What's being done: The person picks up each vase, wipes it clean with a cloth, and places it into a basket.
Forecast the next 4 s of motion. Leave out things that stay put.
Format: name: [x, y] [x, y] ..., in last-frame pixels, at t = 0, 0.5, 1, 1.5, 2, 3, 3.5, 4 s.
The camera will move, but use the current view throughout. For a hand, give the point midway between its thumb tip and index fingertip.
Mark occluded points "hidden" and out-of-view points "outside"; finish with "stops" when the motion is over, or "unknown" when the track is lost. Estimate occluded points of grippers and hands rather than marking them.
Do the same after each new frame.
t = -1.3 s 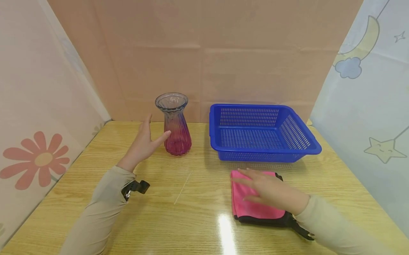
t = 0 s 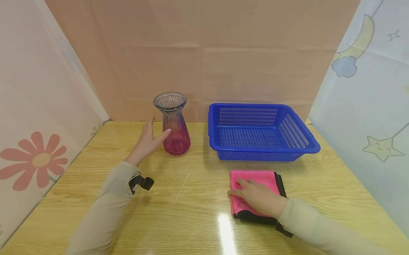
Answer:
pink and black cloth: [258, 197] [258, 197] [259, 196] [254, 192] [248, 188] [243, 180] stops
right hand: [237, 200] [237, 199] [238, 197] [244, 189] [245, 183] [251, 174] stops

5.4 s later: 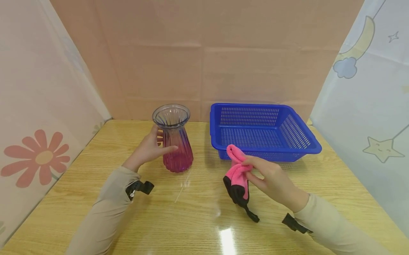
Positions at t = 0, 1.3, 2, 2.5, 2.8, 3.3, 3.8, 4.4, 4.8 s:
pink and black cloth: [238, 177] [230, 174] [218, 168] [208, 163] [204, 160] [198, 152] [194, 145] [190, 144] [190, 146]
left hand: [171, 135] [170, 139] [173, 143] stops
right hand: [248, 171] [241, 166] [231, 159] [220, 151] [216, 147] [210, 139] [206, 132] [200, 131] [197, 133]

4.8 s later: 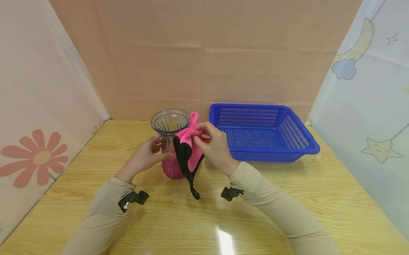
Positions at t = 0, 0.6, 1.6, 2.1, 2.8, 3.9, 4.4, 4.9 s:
pink and black cloth: [189, 147] [187, 155] [189, 162] [190, 167] [192, 172] [193, 173] [192, 173] [189, 166]
right hand: [196, 134] [191, 140] [191, 149] [192, 154] [193, 159] [194, 161] [193, 158] [192, 152]

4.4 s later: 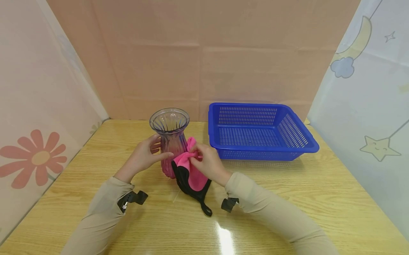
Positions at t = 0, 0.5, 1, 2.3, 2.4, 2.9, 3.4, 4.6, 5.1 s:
pink and black cloth: [191, 172] [188, 166] [186, 156] [186, 147] [186, 148] [185, 153] [185, 156] [188, 165] [190, 169]
right hand: [192, 157] [191, 151] [190, 142] [192, 134] [191, 134] [188, 139] [187, 142] [189, 152] [190, 156]

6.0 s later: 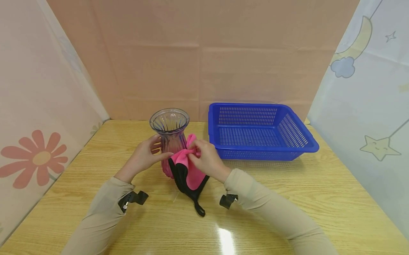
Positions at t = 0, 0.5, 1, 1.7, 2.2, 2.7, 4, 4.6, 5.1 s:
pink and black cloth: [189, 170] [186, 164] [184, 156] [186, 148] [187, 144] [186, 146] [184, 152] [184, 156] [186, 160]
right hand: [191, 155] [189, 148] [188, 139] [193, 133] [195, 130] [194, 130] [187, 138] [187, 141] [188, 145]

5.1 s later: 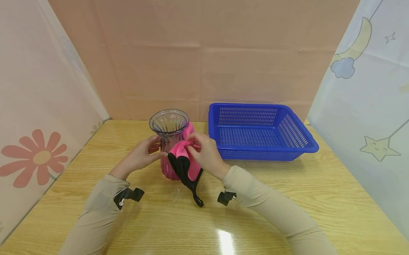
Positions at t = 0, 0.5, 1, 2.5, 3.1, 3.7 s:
right hand: [188, 145] [189, 149] [190, 152] [190, 153] [187, 145] [190, 136]

